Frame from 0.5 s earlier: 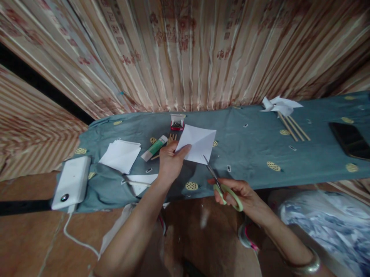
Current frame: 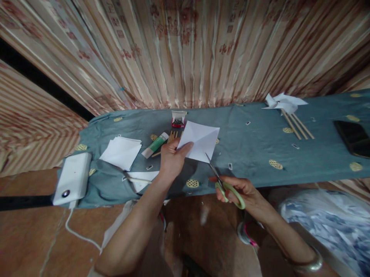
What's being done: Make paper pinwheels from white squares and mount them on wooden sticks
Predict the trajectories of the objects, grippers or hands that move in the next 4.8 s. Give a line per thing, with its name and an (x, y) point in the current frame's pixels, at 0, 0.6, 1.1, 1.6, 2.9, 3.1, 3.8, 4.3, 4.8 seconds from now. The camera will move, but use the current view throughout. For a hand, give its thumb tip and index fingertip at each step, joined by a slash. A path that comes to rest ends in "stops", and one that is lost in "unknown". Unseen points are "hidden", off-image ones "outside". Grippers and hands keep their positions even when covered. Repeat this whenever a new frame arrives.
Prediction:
creased white paper square: (199, 140) (199, 141) (200, 141) (200, 142) (204, 147) stops
left hand: (192, 144)/(191, 147) (193, 145)/(191, 148) (194, 146)/(191, 149) (195, 146)/(192, 148) (198, 151)/(196, 150) (198, 152)/(196, 152) (199, 153)/(198, 152) stops

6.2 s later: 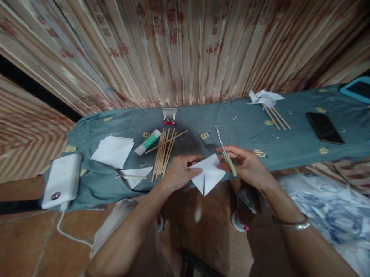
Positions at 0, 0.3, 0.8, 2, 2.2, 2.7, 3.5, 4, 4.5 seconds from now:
creased white paper square: (207, 172) (205, 165) (195, 146) (177, 133) (182, 133) (186, 133) (183, 134) (182, 134) (186, 138)
green-handled scissors: (224, 152) (225, 149) (219, 137) (196, 174) (200, 171) (201, 170) stops
left hand: (202, 171)/(206, 160) (201, 160)/(198, 147) (203, 154)/(201, 156) (180, 137)/(176, 132) (185, 137)/(182, 134) (187, 136)/(185, 134) (184, 138)/(183, 137) (183, 139)/(181, 139) (185, 145)/(184, 146)
right hand: (217, 167)/(218, 152) (215, 161)/(218, 151) (203, 146)/(211, 139) (192, 183)/(186, 176) (196, 180)/(189, 175) stops

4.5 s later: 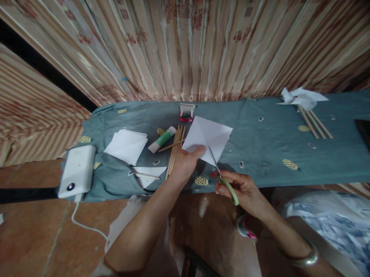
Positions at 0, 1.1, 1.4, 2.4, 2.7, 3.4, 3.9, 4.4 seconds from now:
creased white paper square: (207, 139) (209, 141) (209, 141) (209, 141) (209, 141) (199, 135) (217, 149) (233, 170)
green-handled scissors: (221, 176) (222, 175) (221, 175) (221, 175) (220, 175) (234, 179) (264, 148) (260, 142)
left hand: (206, 147)/(203, 148) (209, 149)/(206, 148) (208, 150)/(206, 147) (209, 150)/(206, 148) (209, 150)/(207, 147) (200, 142)/(196, 138) (218, 158)/(215, 150) (230, 178)/(227, 173)
right hand: (215, 189)/(210, 181) (215, 189)/(212, 183) (214, 189)/(212, 183) (214, 187)/(212, 183) (214, 187)/(209, 180) (231, 190)/(224, 185) (254, 154)/(247, 150) (243, 151)/(246, 144)

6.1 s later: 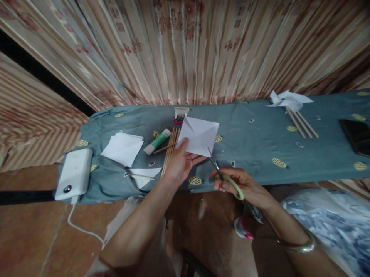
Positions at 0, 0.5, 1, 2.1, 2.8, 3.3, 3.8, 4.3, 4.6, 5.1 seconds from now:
creased white paper square: (198, 136) (201, 137) (201, 137) (202, 139) (204, 141) (203, 141) (194, 134) (210, 151) (218, 165) (219, 149)
green-handled scissors: (223, 175) (222, 173) (221, 172) (220, 170) (220, 170) (219, 170) (222, 178) (253, 150) (249, 153) (248, 148)
left hand: (189, 139)/(192, 136) (191, 140)/(196, 139) (192, 140)/(195, 139) (194, 142)/(198, 140) (195, 143)/(199, 142) (194, 143)/(198, 142) (185, 138)/(189, 135) (202, 148)/(202, 147) (213, 159)/(210, 161) (221, 155)/(221, 150)
right hand: (219, 184)/(211, 180) (219, 182)/(212, 180) (216, 183)/(212, 179) (214, 183)/(212, 176) (213, 182)/(212, 176) (212, 183)/(212, 176) (216, 190)/(214, 184) (242, 156)/(239, 152) (235, 161)/(235, 154) (231, 152)/(236, 148)

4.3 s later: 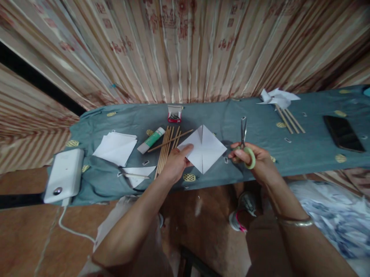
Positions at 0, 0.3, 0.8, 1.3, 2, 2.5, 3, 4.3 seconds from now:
creased white paper square: (202, 148) (210, 162) (211, 146) (203, 144) (186, 137) (191, 139) (191, 139) (195, 141)
green-handled scissors: (243, 146) (240, 149) (239, 144) (228, 148) (214, 172) (215, 170) stops
left hand: (195, 145)/(195, 145) (206, 156)/(203, 158) (212, 152)/(212, 146) (199, 145)/(199, 143) (184, 139)/(185, 133) (189, 141)/(190, 138) (189, 141)/(189, 138) (190, 143)/(192, 142)
right hand: (233, 152)/(231, 149) (226, 157)/(227, 150) (223, 149)/(227, 145) (215, 152)/(218, 150) (210, 182)/(206, 179) (210, 181)/(207, 179) (210, 181)/(208, 179) (209, 181)/(206, 175)

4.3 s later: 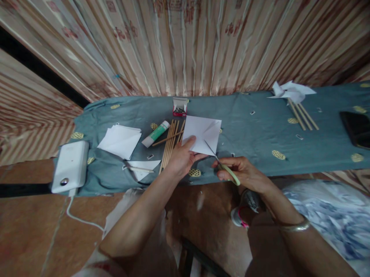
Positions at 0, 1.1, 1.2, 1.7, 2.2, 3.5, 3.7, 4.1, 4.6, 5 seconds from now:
creased white paper square: (202, 135) (203, 136) (203, 136) (202, 136) (192, 131) (199, 147) (199, 146) stops
green-handled scissors: (221, 164) (220, 162) (220, 162) (219, 162) (229, 166) (233, 137) (235, 139) stops
left hand: (197, 137)/(199, 136) (198, 138)/(201, 137) (198, 138)/(200, 137) (198, 138)/(199, 136) (190, 133)/(188, 129) (187, 156)/(192, 153) (192, 163)/(201, 157) (192, 168)/(198, 162) (193, 167)/(199, 160) (197, 170)/(204, 162)
right hand: (216, 176)/(212, 171) (216, 176)/(213, 169) (216, 176)/(213, 169) (215, 177)/(213, 169) (225, 178)/(224, 171) (221, 146)/(217, 142) (205, 156)/(199, 147) (205, 156)/(198, 147) (207, 155)/(208, 137) (211, 154)/(203, 147)

